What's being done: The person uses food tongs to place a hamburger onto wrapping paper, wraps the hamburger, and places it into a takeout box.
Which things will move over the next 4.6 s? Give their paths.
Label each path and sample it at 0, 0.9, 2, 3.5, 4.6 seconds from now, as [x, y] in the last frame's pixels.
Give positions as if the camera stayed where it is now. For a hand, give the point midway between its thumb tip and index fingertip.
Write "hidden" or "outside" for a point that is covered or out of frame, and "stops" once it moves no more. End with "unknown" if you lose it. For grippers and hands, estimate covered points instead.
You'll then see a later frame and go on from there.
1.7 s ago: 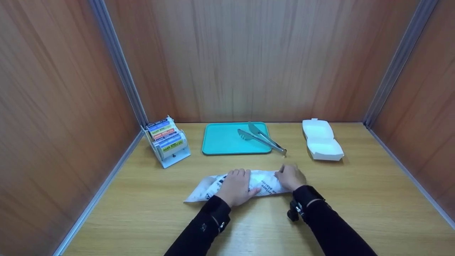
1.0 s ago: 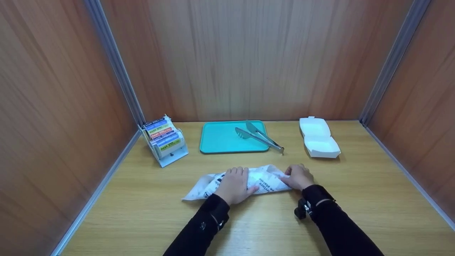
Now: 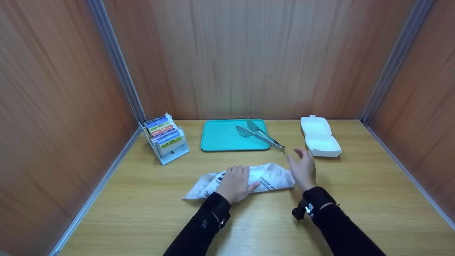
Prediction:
right hand: [284, 153] [251, 161] [248, 164] [280, 164] [280, 161]

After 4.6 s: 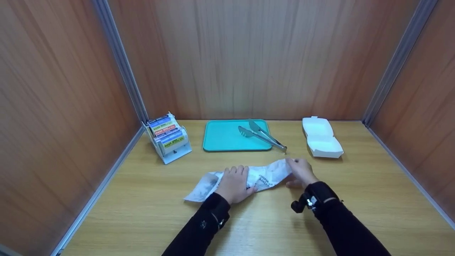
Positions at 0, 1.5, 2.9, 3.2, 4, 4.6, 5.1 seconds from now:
left hand: [249, 178] [250, 177] [238, 178] [234, 180] [229, 174] stops
right hand: [282, 161] [280, 168] [241, 178] [235, 176] [236, 185] [248, 167] [250, 174]

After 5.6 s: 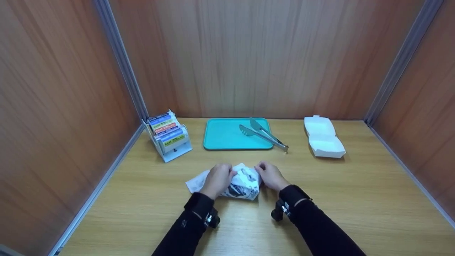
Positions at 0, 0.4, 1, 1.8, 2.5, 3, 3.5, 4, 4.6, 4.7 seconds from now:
hamburger in printed white wrapping paper: [236, 182] [235, 184] [236, 184] [232, 185] [231, 185] [233, 180] [235, 178] [245, 177] stops
left hand: [232, 174] [232, 175] [232, 176] [222, 173] [196, 189] [198, 174] [204, 164] [235, 155] [249, 160] [249, 160]
right hand: [254, 168] [252, 182] [252, 181] [233, 183] [232, 184] [233, 182] [231, 185] [231, 187] [237, 180] [237, 180]

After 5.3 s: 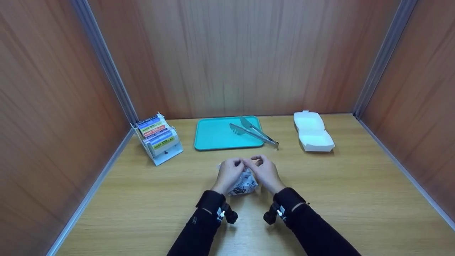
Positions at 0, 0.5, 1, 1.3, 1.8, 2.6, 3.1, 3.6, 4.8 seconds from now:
hamburger in printed white wrapping paper: [242, 180] [243, 179] [243, 178] [239, 177] [238, 176] [236, 177] [237, 178] [236, 179] [232, 177]
left hand: [242, 165] [241, 170] [241, 175] [225, 162] [218, 160] [218, 166] [217, 167] [216, 168] [218, 164]
right hand: [245, 160] [248, 169] [245, 167] [245, 168] [244, 168] [244, 167] [250, 168] [241, 174] [234, 187]

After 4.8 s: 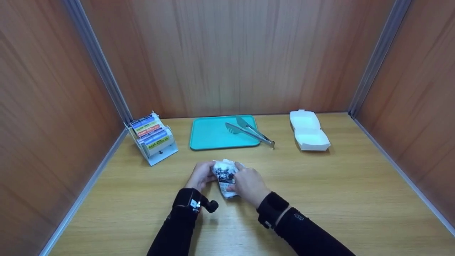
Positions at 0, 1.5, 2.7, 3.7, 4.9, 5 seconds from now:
hamburger in printed white wrapping paper: [227, 177] [229, 170] [236, 172] stops
left hand: [214, 164] [219, 186] [235, 173] [234, 171] [230, 170] [230, 170]
right hand: [230, 187] [235, 173] [246, 170] [247, 172] [230, 174] [230, 173]

